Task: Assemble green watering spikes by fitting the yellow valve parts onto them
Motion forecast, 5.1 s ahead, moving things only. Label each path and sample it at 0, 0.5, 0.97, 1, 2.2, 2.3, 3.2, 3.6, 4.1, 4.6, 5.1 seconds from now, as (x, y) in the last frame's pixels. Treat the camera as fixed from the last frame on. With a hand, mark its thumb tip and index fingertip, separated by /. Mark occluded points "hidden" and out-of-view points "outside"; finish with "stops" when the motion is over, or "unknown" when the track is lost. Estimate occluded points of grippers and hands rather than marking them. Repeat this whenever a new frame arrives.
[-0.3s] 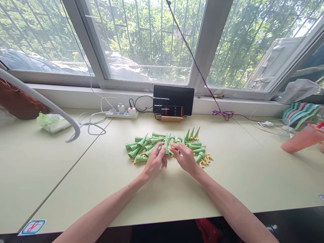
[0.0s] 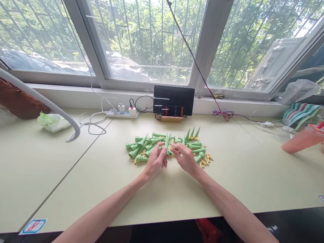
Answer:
right hand: (173, 150)/(169, 146) (173, 150)/(170, 146) (173, 150)/(171, 154) (173, 150)/(171, 155) (175, 148)/(174, 154) (175, 148)/(174, 155) (175, 148)/(174, 156) (173, 150)/(174, 156) (173, 151)/(173, 156) (173, 151)/(173, 158) (173, 151)/(175, 160)

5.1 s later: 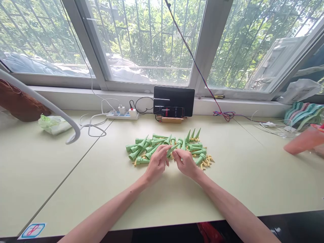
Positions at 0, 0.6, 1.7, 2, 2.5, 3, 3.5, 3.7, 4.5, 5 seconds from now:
left hand: (167, 152)/(174, 147) (173, 162)/(175, 147) (171, 159)/(174, 149) (171, 159)/(174, 149) (171, 161)/(174, 151) (171, 160)/(173, 152) (171, 160)/(173, 152) (171, 160)/(173, 151) (168, 160)/(172, 150) (167, 161)/(172, 149)
right hand: (174, 152)/(176, 161) (174, 154)/(178, 162) (170, 157)/(177, 164) (170, 157)/(176, 165) (170, 158)/(177, 166) (170, 158)/(177, 166) (169, 156)/(172, 167) (169, 156)/(169, 166) (167, 158)/(167, 167) (168, 159)/(170, 168)

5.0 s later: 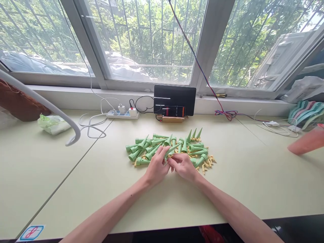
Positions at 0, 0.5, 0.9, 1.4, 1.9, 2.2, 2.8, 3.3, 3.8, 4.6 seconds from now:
yellow valve part: (169, 157) (169, 156) (169, 157) (170, 157) hidden hidden hidden hidden hidden (173, 151)
left hand: (167, 161)/(173, 149) (169, 160)/(173, 149) (171, 159)/(173, 150) (172, 159)/(173, 150) (170, 158)/(173, 149) (170, 158)/(173, 148) (173, 160)/(172, 144) (171, 156)/(172, 144) stops
right hand: (168, 159)/(171, 168) (169, 158)/(174, 169) (170, 155)/(170, 168) (171, 154)/(167, 166) (169, 156)/(166, 165) (169, 156)/(165, 165) (172, 153)/(169, 163) (173, 151)/(173, 161) (172, 154)/(174, 164) (174, 152)/(173, 154)

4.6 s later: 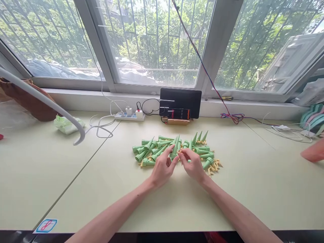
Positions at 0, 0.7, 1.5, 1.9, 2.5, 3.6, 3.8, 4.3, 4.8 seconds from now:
left hand: (177, 157)/(175, 146) (177, 157)/(178, 146) (177, 157)/(176, 146) (178, 158)/(176, 148) (177, 158)/(176, 149) (176, 159)/(180, 151) (176, 158)/(179, 151) (174, 156)/(176, 148) (176, 158)/(178, 147)

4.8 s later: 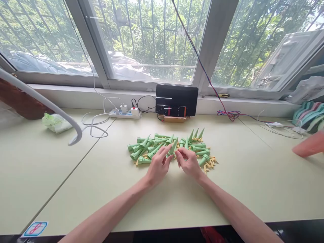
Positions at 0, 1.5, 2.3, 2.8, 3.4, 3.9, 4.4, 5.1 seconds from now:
left hand: (172, 156)/(174, 145) (173, 156)/(173, 147) (172, 155)/(178, 147) (173, 156)/(175, 144) (173, 155)/(173, 152) (173, 156)/(174, 146) (172, 156)/(178, 147) (173, 156)/(175, 144)

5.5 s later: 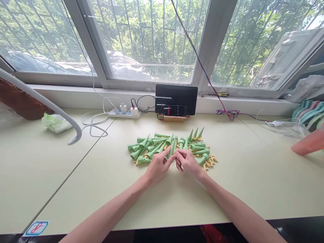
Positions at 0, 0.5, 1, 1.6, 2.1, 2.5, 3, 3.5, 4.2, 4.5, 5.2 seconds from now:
yellow valve part: (175, 153) (176, 153) (176, 152) (175, 153) (176, 154) (177, 154) (178, 157) (179, 162) (179, 162) (179, 162) hidden
left hand: (174, 156)/(173, 146) (176, 157)/(173, 149) (175, 157)/(174, 146) (172, 155)/(174, 145) (172, 157)/(175, 148) (173, 156)/(175, 148) (175, 160)/(177, 152) (176, 163)/(178, 155) (176, 163)/(179, 156) (175, 162)/(178, 155) (175, 159)/(171, 148)
right hand: (174, 152)/(180, 161) (176, 153)/(181, 162) (176, 151)/(181, 161) (174, 153)/(179, 160) (172, 157)/(181, 161) (173, 155)/(181, 161) (177, 157)/(182, 166) (177, 159)/(180, 169) (177, 159)/(180, 170) (178, 158)/(180, 169) (187, 146)/(188, 158)

